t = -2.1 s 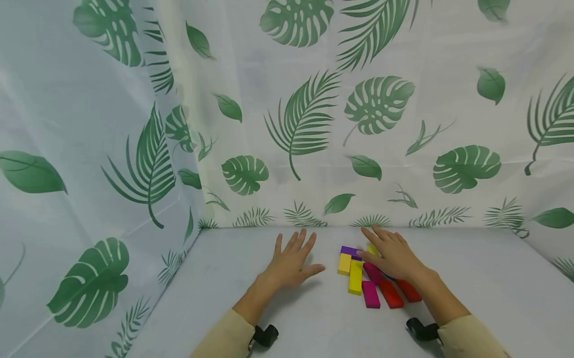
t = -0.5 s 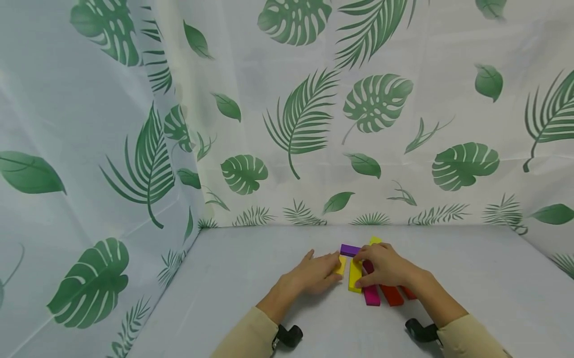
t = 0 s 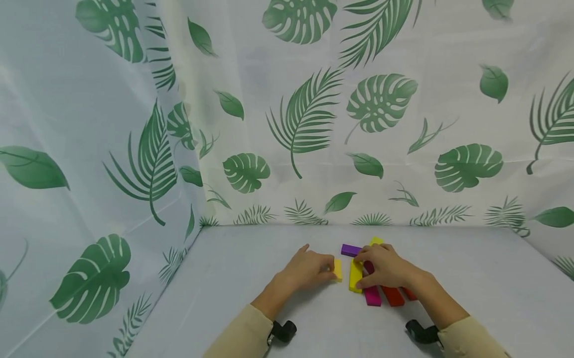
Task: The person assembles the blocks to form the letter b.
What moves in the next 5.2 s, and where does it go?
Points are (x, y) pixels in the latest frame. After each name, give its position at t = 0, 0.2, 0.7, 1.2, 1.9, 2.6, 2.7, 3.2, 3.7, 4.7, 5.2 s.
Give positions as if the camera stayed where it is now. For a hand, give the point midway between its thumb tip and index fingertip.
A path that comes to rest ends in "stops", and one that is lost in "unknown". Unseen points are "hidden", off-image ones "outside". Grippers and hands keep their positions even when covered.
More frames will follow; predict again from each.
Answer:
pale yellow block: (337, 270) (335, 271) (313, 280) (309, 286) (311, 296) (308, 296) (308, 296) (308, 297) (309, 299) (308, 305) (308, 311)
yellow block: (355, 275) (355, 276) (345, 273) (331, 266) (325, 263) (320, 265) (318, 266) (315, 270) (313, 272) (310, 277) (310, 281)
left hand: (343, 275) (341, 274) (322, 281) (319, 285) (321, 294) (319, 293) (318, 293) (318, 296) (319, 297) (319, 304) (319, 311)
right hand: (362, 275) (362, 275) (354, 274) (340, 268) (334, 264) (329, 266) (329, 266) (324, 269) (322, 272) (321, 277) (327, 272)

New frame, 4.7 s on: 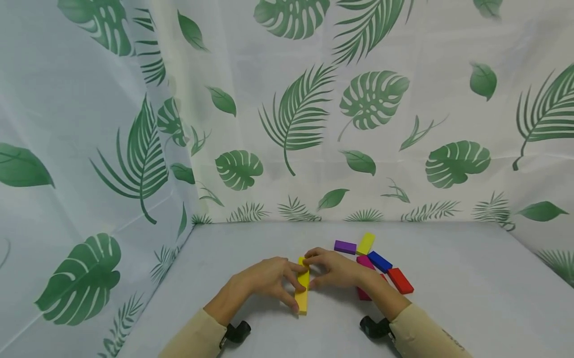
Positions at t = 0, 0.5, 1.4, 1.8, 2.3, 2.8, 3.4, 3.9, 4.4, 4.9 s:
purple block: (345, 247) (345, 247) (345, 247) (345, 246) (344, 247) (345, 248) (340, 250) (336, 253) (325, 253) (315, 252)
right hand: (314, 274) (320, 269) (339, 246) (342, 244) (349, 239) (355, 243) (350, 252) (345, 254) (335, 254) (324, 254)

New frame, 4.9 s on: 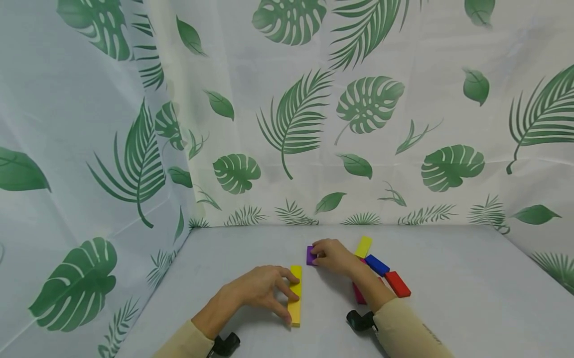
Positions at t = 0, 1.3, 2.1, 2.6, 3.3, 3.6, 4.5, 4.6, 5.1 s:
purple block: (312, 256) (300, 255) stops
right hand: (322, 257) (310, 254) (308, 256) (307, 257) (307, 259) (307, 259) (315, 243) (317, 241) (336, 235)

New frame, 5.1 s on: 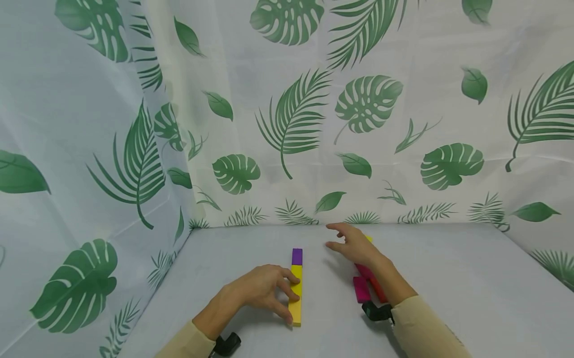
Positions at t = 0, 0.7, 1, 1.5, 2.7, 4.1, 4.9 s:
lemon yellow block: (370, 240) (370, 240) (370, 240) (364, 247) (360, 247) (333, 246) (318, 242)
right hand: (335, 235) (352, 232) (358, 233) (366, 242) (368, 246) (341, 249) (328, 247)

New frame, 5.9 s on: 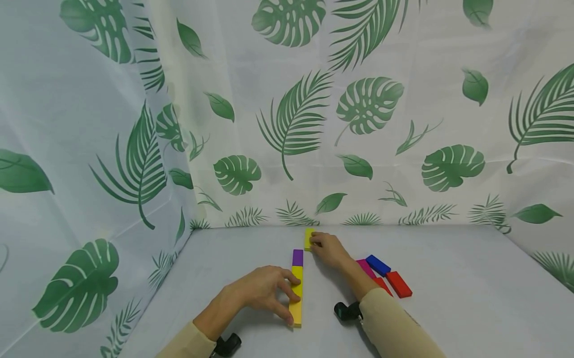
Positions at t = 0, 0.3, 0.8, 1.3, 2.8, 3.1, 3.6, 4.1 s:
right hand: (320, 243) (319, 242) (316, 243) (313, 243) (310, 244) stops

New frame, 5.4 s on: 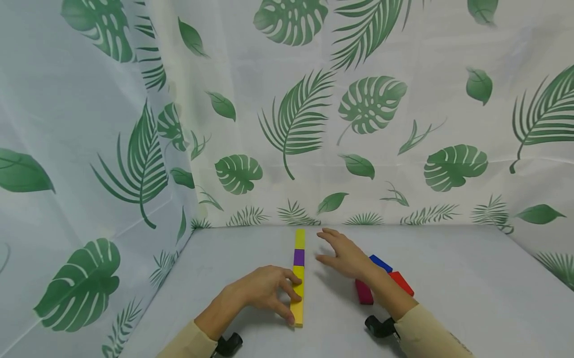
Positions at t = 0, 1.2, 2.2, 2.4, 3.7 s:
right hand: (326, 245) (357, 242) (369, 263) (372, 267) (366, 267)

